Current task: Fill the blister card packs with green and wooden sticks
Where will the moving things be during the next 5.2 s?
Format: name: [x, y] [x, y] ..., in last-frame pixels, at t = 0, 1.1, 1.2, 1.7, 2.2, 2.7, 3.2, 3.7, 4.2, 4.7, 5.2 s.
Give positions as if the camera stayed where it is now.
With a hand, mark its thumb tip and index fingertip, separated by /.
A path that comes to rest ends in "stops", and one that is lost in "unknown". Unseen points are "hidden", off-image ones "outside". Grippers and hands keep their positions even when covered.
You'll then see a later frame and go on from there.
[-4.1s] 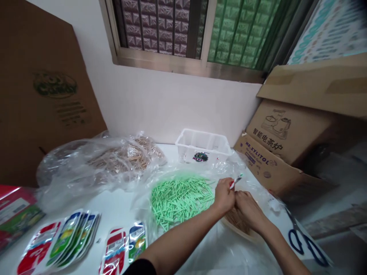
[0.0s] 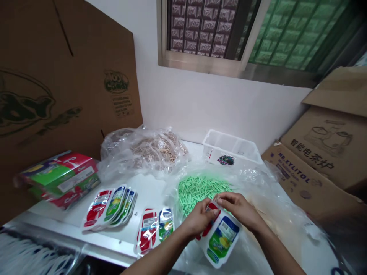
red and green twin candy pack: [218, 233] [222, 238] [222, 238] [224, 242] [225, 244] [225, 244] [224, 242] [219, 224] [203, 206] [136, 206] [109, 211]
small bunch of wooden sticks: [214, 201] [218, 202] [218, 201] [220, 204] [221, 203] [222, 204] [220, 204] hidden hidden hidden hidden
left hand: [222, 211]/[220, 213] [223, 210]/[225, 214] [223, 211]/[225, 215] [225, 213]/[227, 220] [226, 213]/[229, 219] [226, 215]/[228, 219] [223, 214]/[225, 220] [219, 215]/[218, 214] [200, 216]/[199, 197] [130, 205]/[126, 196] [109, 209]/[104, 200]
right hand: [219, 199]/[215, 200] [223, 200]/[218, 202] [222, 199]/[219, 203] [223, 201]/[219, 204] [225, 206]/[224, 210] [224, 207]/[225, 211] [224, 201]/[223, 206] [227, 206]/[222, 195] [220, 208]/[213, 208] [147, 203]/[152, 209] [135, 199]/[135, 203]

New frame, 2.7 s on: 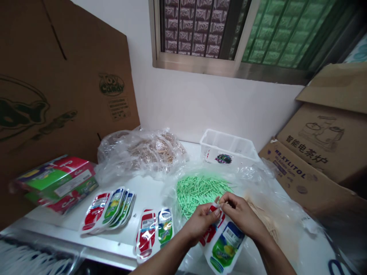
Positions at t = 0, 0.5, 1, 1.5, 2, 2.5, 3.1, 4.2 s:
red and green twin candy pack: [222, 240] [221, 238] [216, 221] [199, 204] [133, 207] [106, 213] [105, 207] [105, 207]
red and green twin candy pack: [155, 231] [155, 231] [155, 231] [155, 231] [155, 231] [155, 231] [153, 237] [191, 234]
left hand: [222, 211]/[225, 216] [219, 211]/[221, 217] [215, 212]/[214, 212] [197, 214]/[196, 195] [128, 206]/[124, 198] [107, 212]/[102, 202] [146, 219]/[147, 220] [195, 224]/[193, 225]
right hand: [221, 205]/[222, 208] [220, 198]/[219, 203] [223, 203]/[219, 192] [216, 205]/[210, 205] [145, 203]/[150, 209] [133, 200]/[133, 204] [165, 231]/[164, 233] [200, 229]/[196, 231]

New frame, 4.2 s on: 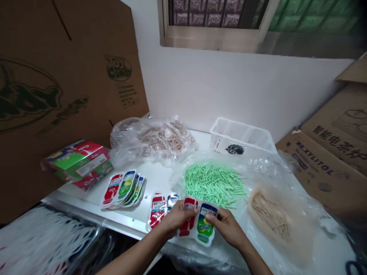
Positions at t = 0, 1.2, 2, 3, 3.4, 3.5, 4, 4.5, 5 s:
red and green twin candy pack: [198, 220] [192, 182] [209, 173] [208, 169] [213, 182] [212, 184] [210, 185] [211, 190] [210, 192]
small bunch of green sticks: hidden [225, 190] [216, 180] [222, 192] [228, 184] [228, 185] [227, 187] [222, 190] [221, 192]
left hand: [202, 211]/[200, 211] [197, 175]/[194, 177] [211, 172]/[211, 175] [211, 168]/[213, 172] [215, 181]/[212, 187] [216, 184]/[213, 190] [216, 188]/[212, 192] [208, 193]/[216, 189] [206, 196]/[214, 192]
right hand: [207, 217]/[203, 217] [224, 182]/[223, 184] [217, 182]/[213, 182] [220, 192]/[218, 192] [228, 186]/[228, 189] [228, 186]/[229, 190] [228, 189]/[230, 193] [225, 195]/[227, 198] [223, 197]/[230, 204]

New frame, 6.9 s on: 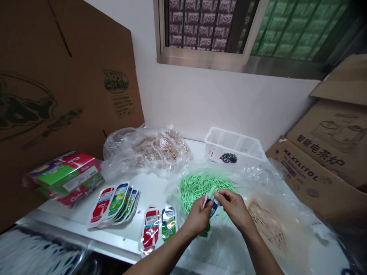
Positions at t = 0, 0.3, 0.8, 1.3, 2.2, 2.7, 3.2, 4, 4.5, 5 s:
red and green twin candy pack: [209, 212] [209, 213] [208, 212] [210, 214] [211, 219] [210, 221] [212, 217] [213, 206] stops
small bunch of green sticks: [213, 192] [212, 192] [209, 189] [213, 192] [213, 195] [214, 198] [216, 200] hidden hidden hidden
left hand: [215, 200]/[212, 208] [215, 200]/[211, 208] [214, 198]/[211, 207] [216, 200]/[214, 207] [216, 201]/[215, 208] [216, 204]/[217, 210] [217, 205]/[215, 213] [219, 207]/[211, 214] [221, 205]/[210, 214] [220, 203]/[211, 213]
right hand: [216, 194]/[214, 198] [218, 196]/[218, 201] [218, 196]/[216, 200] [217, 195]/[215, 197] [218, 197]/[218, 201] [219, 197]/[217, 202] [219, 196]/[217, 198] [270, 208]/[264, 207] [257, 217]/[261, 205] [265, 216]/[263, 215]

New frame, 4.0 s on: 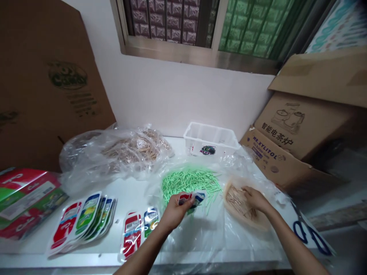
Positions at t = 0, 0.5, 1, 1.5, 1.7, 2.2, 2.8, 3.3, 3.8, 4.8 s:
red and green twin candy pack: [192, 200] [196, 201] [195, 199] [207, 175] [230, 171] [242, 171] [240, 174] [216, 185] [202, 192] [194, 201]
small bunch of wooden sticks: hidden hidden [236, 190] [240, 193] [241, 192] [250, 193] [249, 187] [231, 183] [209, 185] hidden
left hand: [197, 199]/[191, 208] [199, 197]/[190, 208] [198, 196]/[191, 206] [212, 176]/[212, 176] [232, 172]/[232, 169] [244, 171]/[243, 167] [237, 169]/[240, 174] [216, 184]/[217, 189] [202, 190]/[207, 191] [197, 207]/[202, 200]
right hand: [243, 190]/[239, 190] [234, 201]/[237, 190] [241, 198]/[240, 197] [242, 194]/[238, 194] [245, 195]/[240, 195] [252, 184]/[250, 185] [249, 184]/[242, 183] [236, 188]/[231, 185] [213, 195]/[205, 187] unknown

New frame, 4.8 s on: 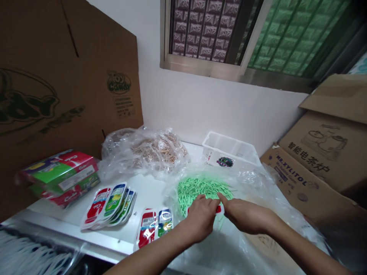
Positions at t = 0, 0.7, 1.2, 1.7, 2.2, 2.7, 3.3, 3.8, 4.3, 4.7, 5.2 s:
red and green twin candy pack: [212, 209] [210, 233] [208, 233] [208, 235] [208, 237] [209, 239] [209, 240] [207, 235] [195, 198] [187, 198] [140, 203]
left hand: [215, 216]/[220, 209] [214, 206]/[215, 212] [210, 205]/[213, 207] [209, 205]/[212, 208] [208, 207]/[212, 212] [208, 209]/[215, 216] [207, 210]/[214, 217] [209, 213]/[208, 222] [197, 200]/[198, 195] [186, 206]/[176, 173] [136, 195]/[133, 179]

